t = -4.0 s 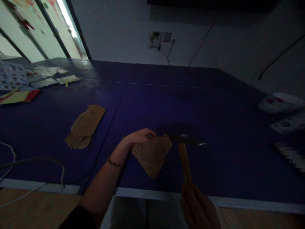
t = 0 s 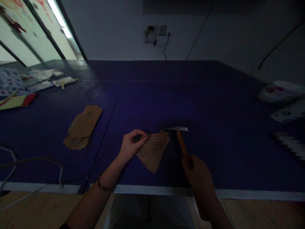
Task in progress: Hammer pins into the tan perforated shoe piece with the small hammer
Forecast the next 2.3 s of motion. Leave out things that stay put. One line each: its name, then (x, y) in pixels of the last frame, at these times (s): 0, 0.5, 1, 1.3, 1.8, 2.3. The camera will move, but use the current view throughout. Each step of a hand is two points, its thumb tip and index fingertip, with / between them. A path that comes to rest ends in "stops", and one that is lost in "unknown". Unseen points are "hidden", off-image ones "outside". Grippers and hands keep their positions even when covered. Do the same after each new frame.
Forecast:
left hand: (148, 138)/(147, 138) (154, 144)/(154, 145) (165, 160)/(169, 162) (158, 146)/(158, 135) (157, 145)/(159, 143) (155, 144)/(159, 142)
right hand: (183, 159)/(185, 161) (182, 159)/(187, 164) (167, 163)/(164, 160) (171, 149)/(168, 150) (166, 145)/(165, 148) (164, 144)/(164, 147)

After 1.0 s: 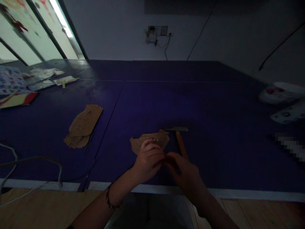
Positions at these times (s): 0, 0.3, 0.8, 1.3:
tan perforated shoe piece: (152, 143) (154, 152) (153, 152) (150, 151)
left hand: (164, 160)/(169, 161) (158, 145)/(158, 135) (157, 145)/(159, 143) (155, 143)/(159, 142)
right hand: (167, 163)/(164, 159) (171, 149)/(167, 150) (166, 145)/(164, 148) (164, 144)/(164, 147)

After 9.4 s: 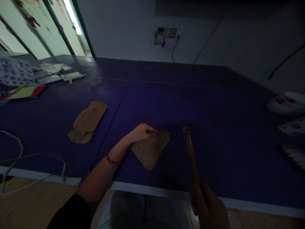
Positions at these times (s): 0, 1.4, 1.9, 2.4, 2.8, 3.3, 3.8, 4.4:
small hammer with wooden handle: (192, 159) (189, 150) stops
tan perforated shoe piece: (150, 149) (152, 132) (151, 133) (151, 133) (151, 133) (151, 133) (151, 133) (149, 134)
left hand: (156, 135)/(161, 135) (156, 119)/(157, 123) (112, 129)/(114, 128) (92, 145)/(93, 147) (96, 145)/(97, 146) (148, 160)/(147, 160) (146, 127)/(144, 117) (150, 128)/(152, 127)
right hand: (192, 186)/(190, 194) (186, 158)/(190, 161) (185, 159)/(191, 161) (197, 169)/(203, 168) (202, 174)/(202, 170) (148, 174)/(140, 169) (167, 128)/(166, 128) (157, 132)/(155, 131)

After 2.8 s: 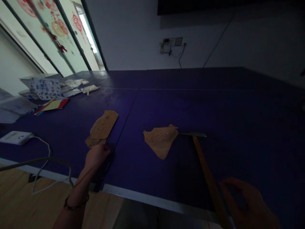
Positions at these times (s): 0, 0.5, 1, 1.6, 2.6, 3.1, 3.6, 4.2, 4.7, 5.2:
tan perforated shoe piece: (161, 140) (161, 140) (160, 140) (158, 142) (158, 143) (158, 145) (160, 144) (160, 144) (159, 145) (158, 145)
left hand: (108, 151)/(109, 153) (158, 169)/(157, 169) (155, 134)/(153, 125) (159, 135)/(162, 134) (161, 136)/(165, 136) (162, 135)/(166, 135) (162, 134)/(166, 134) (163, 134)/(167, 134) (162, 136)/(165, 136) (162, 137)/(165, 137)
right hand: (221, 189)/(221, 184) (159, 184)/(150, 178) (177, 135)/(176, 135) (167, 139)/(165, 139) (166, 141)/(163, 143) (167, 140)/(165, 136) (176, 136)/(173, 133) (168, 138)/(165, 136) (165, 139)/(161, 138) (164, 138)/(160, 137)

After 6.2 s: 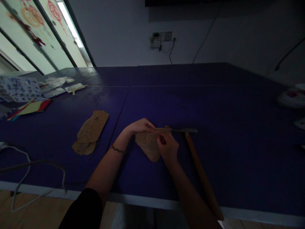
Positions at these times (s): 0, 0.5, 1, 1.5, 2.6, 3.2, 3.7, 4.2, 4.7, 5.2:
small hammer with wooden handle: (195, 158) (195, 158) (195, 158) (195, 158) (195, 158) (195, 158) (195, 158) (195, 158) (197, 150) (179, 159)
right hand: (160, 136)/(157, 136) (160, 137)/(156, 138) (157, 137)/(154, 136) (160, 136)/(158, 134) (160, 135)/(157, 134) (160, 136)/(158, 136) (159, 137)/(157, 139) (180, 155)/(185, 150) (197, 158)/(200, 162) (185, 189)/(177, 188)

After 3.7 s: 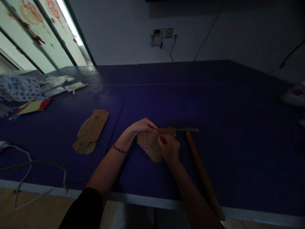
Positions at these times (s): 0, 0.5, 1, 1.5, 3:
small hammer with wooden handle: (197, 157) (197, 157) (198, 149) (180, 159) (169, 156)
right hand: (160, 137)/(158, 139) (181, 154)/(187, 150) (199, 158)/(201, 162) (186, 189)/(178, 188) (171, 176)/(167, 181)

